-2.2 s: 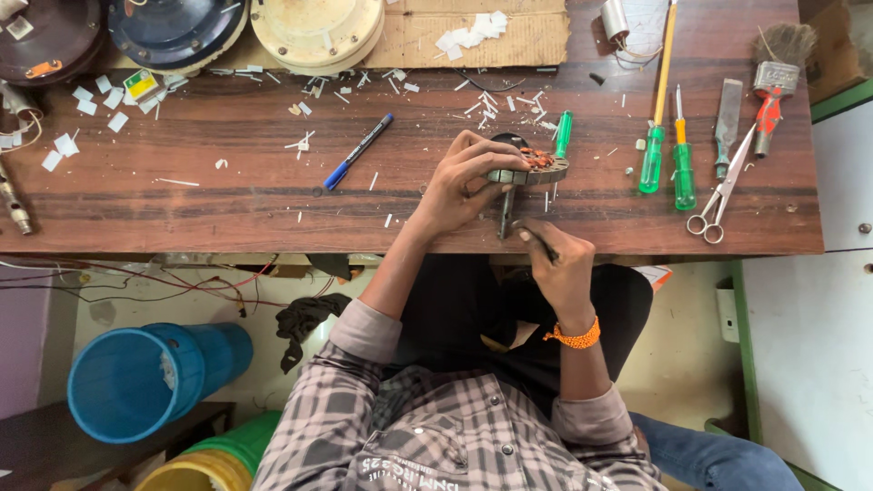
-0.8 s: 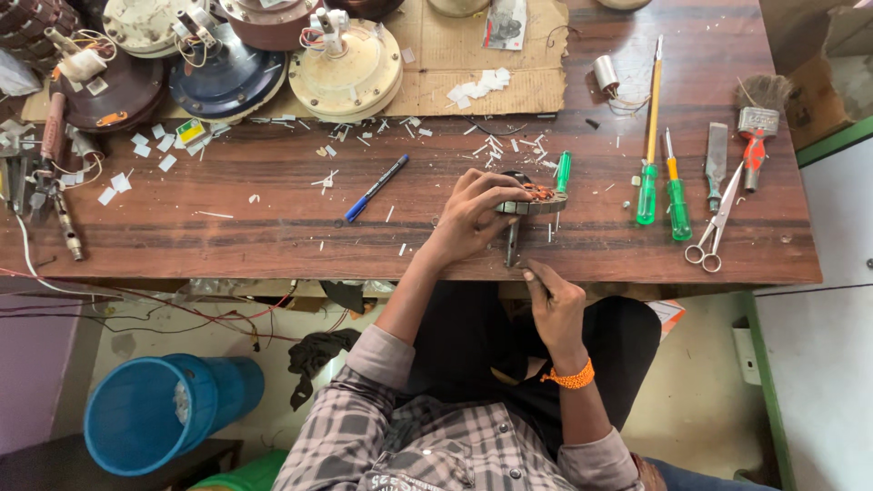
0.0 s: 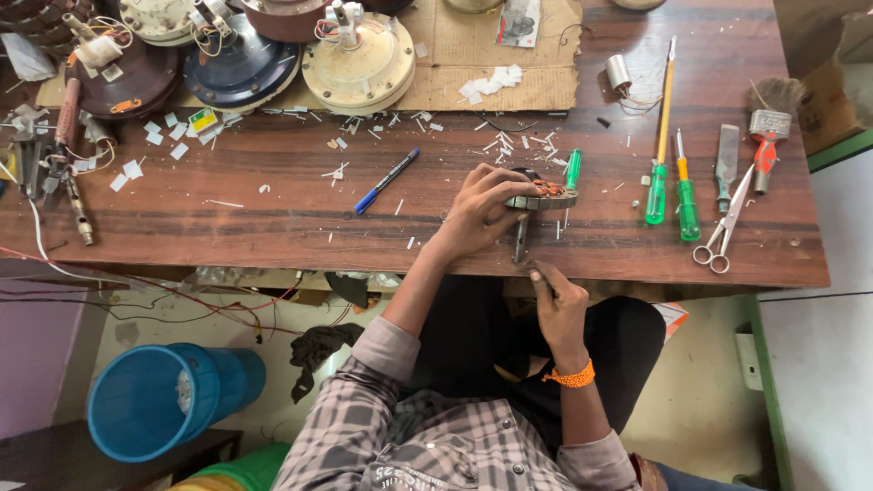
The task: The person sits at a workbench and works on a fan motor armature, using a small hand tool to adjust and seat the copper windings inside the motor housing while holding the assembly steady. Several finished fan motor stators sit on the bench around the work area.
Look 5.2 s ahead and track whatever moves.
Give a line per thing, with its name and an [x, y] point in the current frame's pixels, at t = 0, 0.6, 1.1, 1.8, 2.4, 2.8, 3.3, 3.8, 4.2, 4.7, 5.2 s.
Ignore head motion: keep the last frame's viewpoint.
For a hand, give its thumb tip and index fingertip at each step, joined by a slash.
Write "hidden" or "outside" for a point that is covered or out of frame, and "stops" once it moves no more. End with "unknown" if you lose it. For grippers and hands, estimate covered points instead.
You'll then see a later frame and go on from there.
copper-wound fan stator with shaft: [539, 198] [528, 196] [522, 193] [534, 196] [536, 200] [538, 200] [525, 204] [518, 198] [511, 199] [509, 200] [502, 199]
small dark hand tool: [546, 281] [558, 293] [558, 206] [592, 163] [573, 225] [544, 256] [525, 254] [525, 260] [513, 264] stops
left hand: [524, 217]/[536, 188] [512, 256]/[537, 233] [526, 221]/[524, 215] [529, 210]/[528, 214] [524, 213]/[531, 179] [520, 212]/[531, 189] [507, 213]/[512, 190] [503, 214]/[505, 191] [495, 219]/[500, 190] [499, 219]/[498, 191] [489, 209]/[489, 189]
right hand: [533, 271]/[534, 260] [545, 283]/[544, 272] [540, 199]/[539, 190] [571, 159]/[578, 153] [548, 223]/[556, 215] [531, 245]/[528, 239] [514, 250]/[518, 241] [508, 252]/[514, 247] [499, 259]/[513, 253] stops

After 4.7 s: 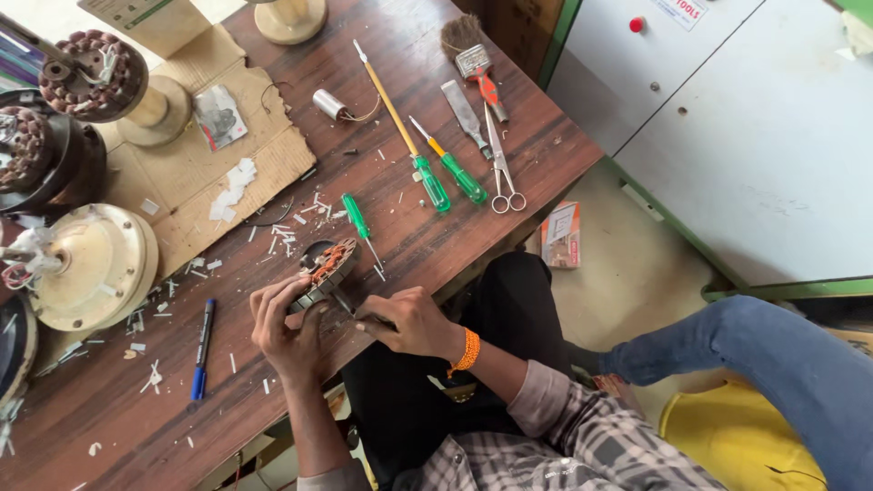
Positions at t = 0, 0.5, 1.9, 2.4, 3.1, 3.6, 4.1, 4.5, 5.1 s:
copper-wound fan stator with shaft: [323, 278] [321, 278] [333, 277] [328, 272] [314, 274] [307, 275] [302, 280] [304, 282] [325, 276]
small dark hand tool: [378, 322] [374, 323] [390, 317] [381, 319] [360, 315] [354, 321] [351, 329] [357, 329] [383, 323]
left hand: [330, 299]/[305, 281] [318, 294]/[300, 283] [323, 297]/[309, 280] [314, 305]/[309, 281] [314, 277]/[291, 267] [305, 280]/[281, 280] [299, 284]/[277, 292] [303, 289]/[271, 287] [333, 298]/[311, 280]
right hand: [361, 326]/[367, 316] [357, 328]/[363, 318] [371, 323]/[377, 312] [367, 324]/[372, 312] [345, 326]/[350, 309] [343, 332]/[344, 313] [343, 343]/[340, 326] [347, 338]/[350, 323] [366, 326]/[368, 316]

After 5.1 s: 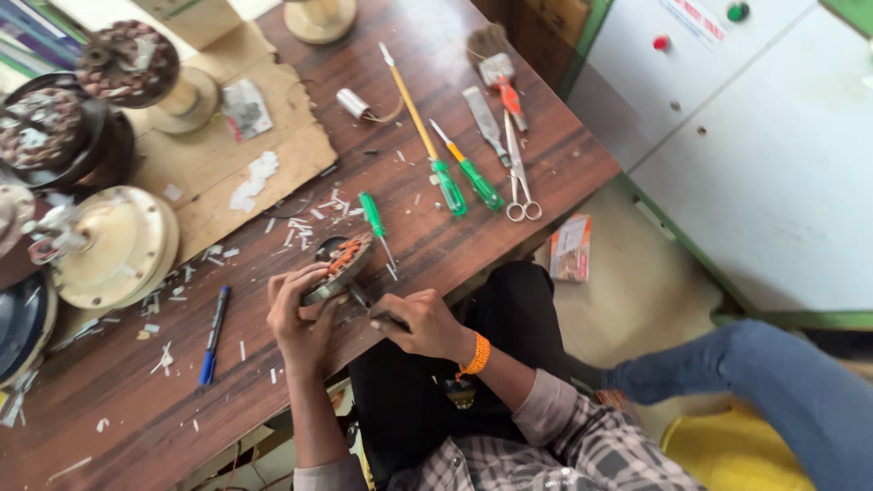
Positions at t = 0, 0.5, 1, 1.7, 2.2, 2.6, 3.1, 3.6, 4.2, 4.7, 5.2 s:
copper-wound fan stator with shaft: [338, 271] [340, 264] [346, 261] [346, 261] [351, 258] stops
small dark hand tool: [391, 322] [396, 309] [407, 305] [408, 303] [411, 299] [414, 297] stops
left hand: [344, 294]/[324, 275] [333, 279]/[316, 257] [339, 280]/[327, 258] [336, 275]/[326, 256] [341, 275]/[330, 253] stops
right hand: [374, 324]/[377, 314] [378, 314]/[383, 305] [385, 306]/[389, 298] [383, 305]/[385, 296] [389, 299]/[392, 293] [390, 298]/[394, 291] stops

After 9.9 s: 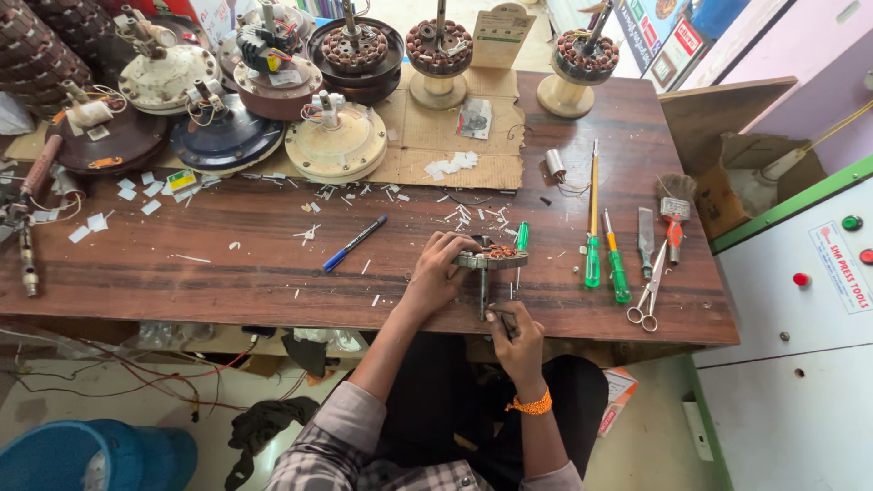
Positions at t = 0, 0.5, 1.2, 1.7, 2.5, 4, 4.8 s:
small dark hand tool: [507, 323] [506, 324] [508, 322] [496, 325] [487, 325] [497, 324] [502, 324]
right hand: [489, 310]/[493, 307] [487, 311]/[491, 308] [489, 311]/[496, 307] [479, 313]/[486, 311] [470, 314]/[478, 311] [481, 311]/[488, 309] [483, 311]/[489, 309]

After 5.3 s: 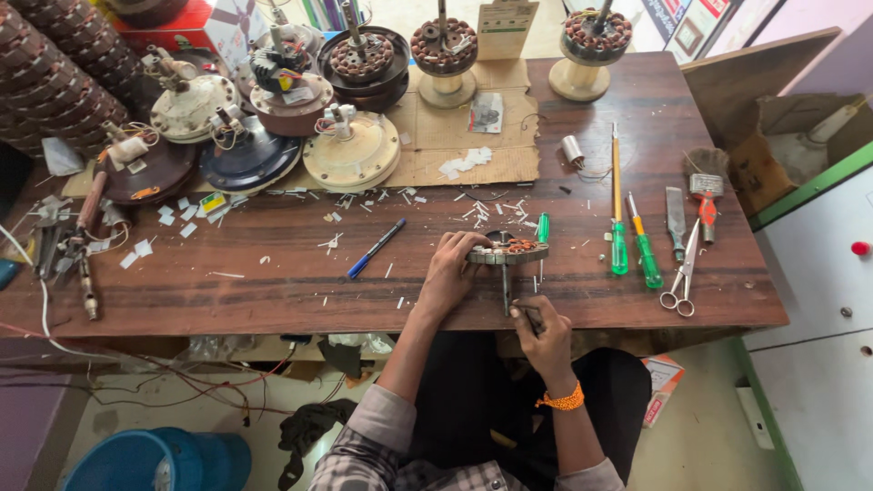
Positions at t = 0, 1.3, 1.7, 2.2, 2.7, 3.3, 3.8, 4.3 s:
small dark hand tool: [532, 318] [538, 316] [538, 316] [568, 336] [557, 299] [540, 219] [575, 219] [564, 270]
left hand: [484, 261]/[490, 240] [487, 296]/[506, 262] [483, 295]/[502, 267] [509, 284]/[506, 267] [503, 275]/[501, 272] [510, 272]/[510, 275] [500, 271]/[492, 264] [509, 272]/[500, 210]
right hand: [512, 305]/[517, 303] [520, 306]/[524, 301] [523, 308]/[526, 298] [545, 329]/[543, 325] [533, 291]/[536, 284] [516, 219]/[518, 213] [549, 216]/[557, 214] [536, 274]/[538, 268]

